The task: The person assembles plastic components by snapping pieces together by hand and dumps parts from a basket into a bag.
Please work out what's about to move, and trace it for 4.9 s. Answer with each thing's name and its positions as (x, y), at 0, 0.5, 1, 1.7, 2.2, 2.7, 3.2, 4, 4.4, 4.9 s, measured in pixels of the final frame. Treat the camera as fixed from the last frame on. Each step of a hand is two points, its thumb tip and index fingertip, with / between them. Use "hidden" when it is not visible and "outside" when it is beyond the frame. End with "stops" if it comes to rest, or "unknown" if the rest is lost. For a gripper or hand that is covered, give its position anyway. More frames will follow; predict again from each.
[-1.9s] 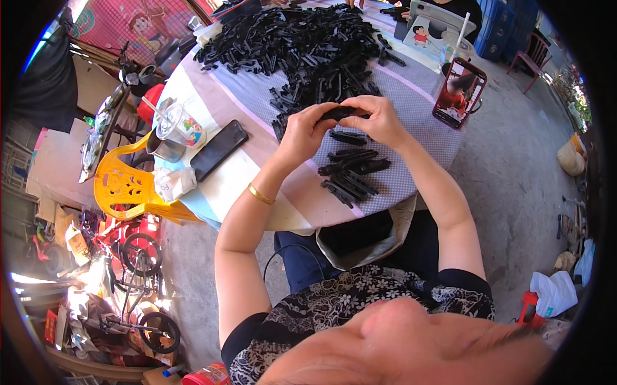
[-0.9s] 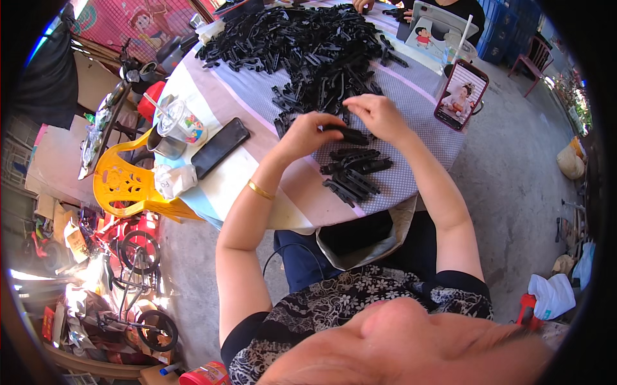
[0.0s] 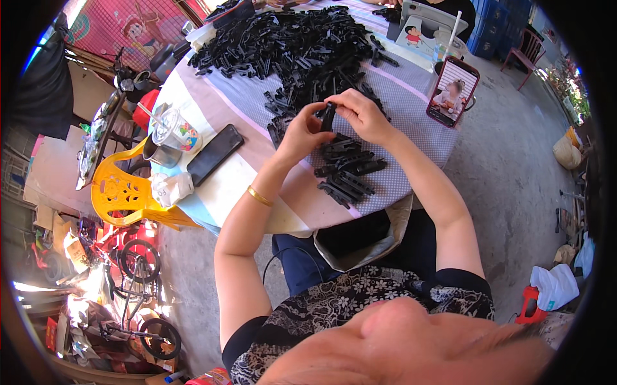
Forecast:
black plastic clip: (328, 117) (316, 115) (317, 116) (332, 116) (338, 127) hidden hidden hidden hidden hidden
black plastic clip: hidden hidden hidden hidden hidden hidden (332, 125) (324, 110) (310, 102) (322, 115)
left hand: (334, 135)/(322, 107) (334, 127)/(317, 108) (330, 120)/(328, 105) (327, 125)/(326, 109) (336, 136)/(337, 122) (343, 159)/(344, 151) (335, 134)/(336, 117) (316, 103)/(320, 97) (309, 110)/(306, 98) (321, 119)/(322, 108)
right hand: (338, 111)/(331, 102) (335, 111)/(331, 105) (333, 114)/(333, 110) (338, 124)/(335, 109) (358, 91)/(365, 88) (366, 125)/(366, 112) (352, 104)/(350, 97) (332, 117)/(327, 100) (342, 121)/(339, 116) (341, 109)/(334, 91)

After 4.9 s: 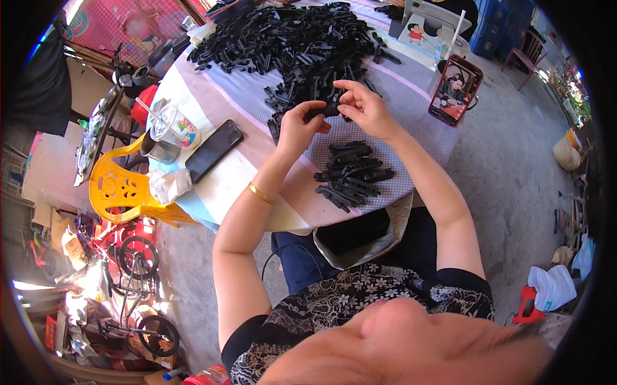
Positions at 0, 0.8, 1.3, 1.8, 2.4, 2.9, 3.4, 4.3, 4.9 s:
black plastic clip: (322, 112) (321, 107) (335, 107) (333, 109) (335, 132) (343, 138) stops
black plastic clip: hidden hidden hidden hidden hidden hidden (333, 114) (325, 103) (323, 110)
left hand: (321, 116)/(322, 105) (322, 113)/(320, 99) (322, 114)/(324, 100) (324, 117)/(324, 102) (334, 135)/(336, 124) (330, 119)/(331, 106) (330, 122)/(332, 109) (320, 107)/(324, 92) (313, 102)/(317, 102)
right hand: (341, 106)/(335, 87) (336, 111)/(339, 103) (337, 116)/(337, 100) (336, 116)/(338, 103) (359, 88)/(358, 82) (349, 96)/(352, 89) (342, 107)/(344, 87) (338, 105)/(334, 97) (333, 117)/(333, 108)

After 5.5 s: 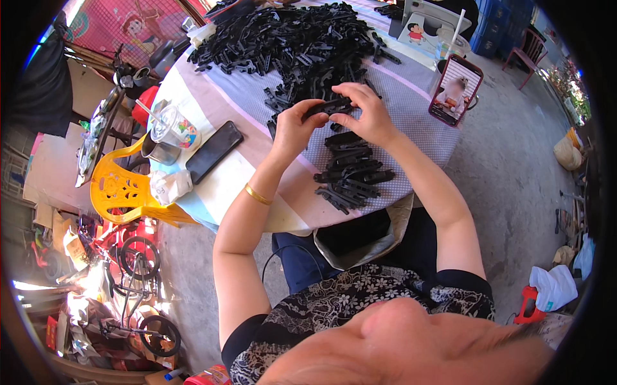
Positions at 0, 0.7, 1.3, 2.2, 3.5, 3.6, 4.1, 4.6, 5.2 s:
black plastic clip: (327, 108) (329, 112) (346, 139) hidden hidden hidden hidden hidden hidden
black plastic clip: hidden hidden hidden (323, 109) (322, 112) (321, 111) (327, 112) (326, 115) (317, 135)
left hand: (323, 115)/(320, 103) (326, 119)/(325, 105) (341, 154)/(341, 142) (323, 115)/(322, 111) (329, 113)/(327, 102) (328, 114)/(326, 102) (324, 118)/(322, 104) (328, 119)/(327, 106) (322, 113)/(319, 100)
right hand: (335, 112)/(338, 93) (336, 119)/(338, 105) (342, 116)/(338, 110) (334, 112)/(331, 106) (336, 108)/(334, 106) (334, 111)/(334, 105) (335, 120)/(333, 102) (337, 117)/(337, 104) (344, 118)/(340, 112)

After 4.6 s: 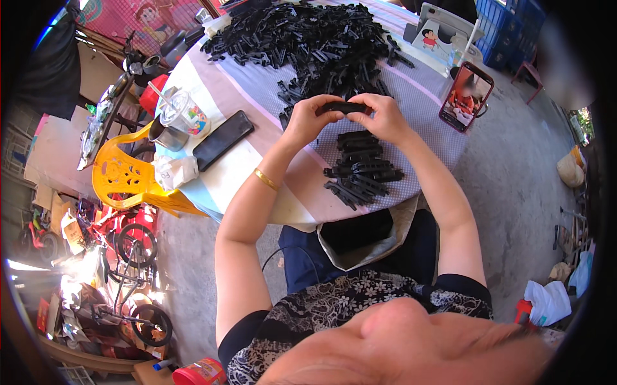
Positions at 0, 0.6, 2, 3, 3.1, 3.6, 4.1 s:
black plastic clip: (344, 108) (334, 127) (334, 127) (334, 127) (334, 127) (334, 127) hidden
black plastic clip: hidden hidden (321, 96) (338, 96) (337, 96) (341, 123) hidden
left hand: (342, 115)/(341, 102) (335, 109)/(334, 96) (331, 101)/(323, 87) (329, 100)/(328, 89) (329, 101)/(329, 90) (337, 117)/(338, 114) (327, 84)/(324, 76)
right hand: (351, 114)/(352, 100) (357, 116)/(353, 110) (342, 100)/(339, 94) (342, 104)/(342, 88) (342, 104)/(343, 89) (354, 91)/(350, 88) (445, 43)/(430, 33)

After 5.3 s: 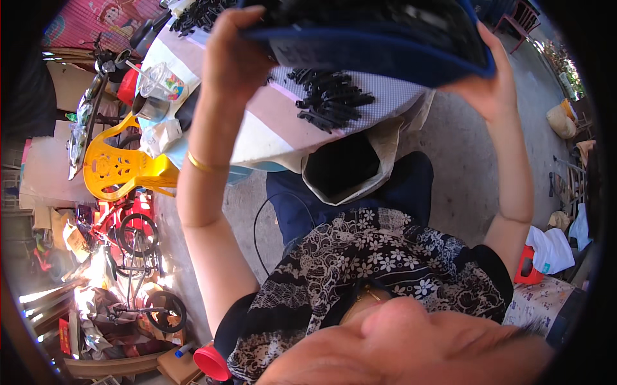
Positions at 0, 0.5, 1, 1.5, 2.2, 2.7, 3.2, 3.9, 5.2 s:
blue plastic basket: (371, 40) (427, 164) (376, 159) (375, 159) (359, 160) (435, 146) outside hidden hidden
left hand: (248, 6)/outside (371, 205)/(367, 157) (334, 175)/(338, 157) (344, 158)/(350, 178) (350, 167)/(359, 171) (370, 202)/(370, 188) (358, 114)/(361, 99) (301, 52)/(300, 47) (301, 50)/(299, 45)
right hand: (487, 33)/(450, 23) (492, 186)/(474, 176) (420, 173)/(414, 158) (374, 138)/(392, 119) (378, 180)/(356, 152) (506, 192)/(504, 108) outside outside outside

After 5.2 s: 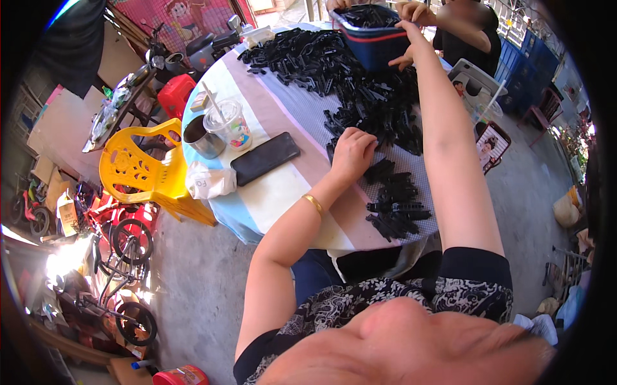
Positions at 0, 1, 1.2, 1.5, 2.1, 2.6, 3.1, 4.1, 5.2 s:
blue basket with red handles: (373, 37) (470, 214) (480, 267) (448, 290) (406, 267) (410, 269) (424, 265) (437, 268) (500, 279)
left hand: (374, 145)/(375, 139) (404, 158)/(409, 131) (429, 290)/(438, 231) (399, 274)/(407, 263) (358, 249)/(370, 256) (359, 263)/(372, 269) (370, 264)/(385, 275) (382, 265)/(396, 276) (449, 243)/(455, 251)
right hand: (396, 23)/(408, 41) (528, 241)/(520, 228) (530, 284)/(525, 279) (494, 302)/(490, 297) (439, 248)/(434, 250) (423, 232)/(440, 250) (440, 224)/(460, 242) (470, 236)/(472, 241) (556, 272)/(550, 239)

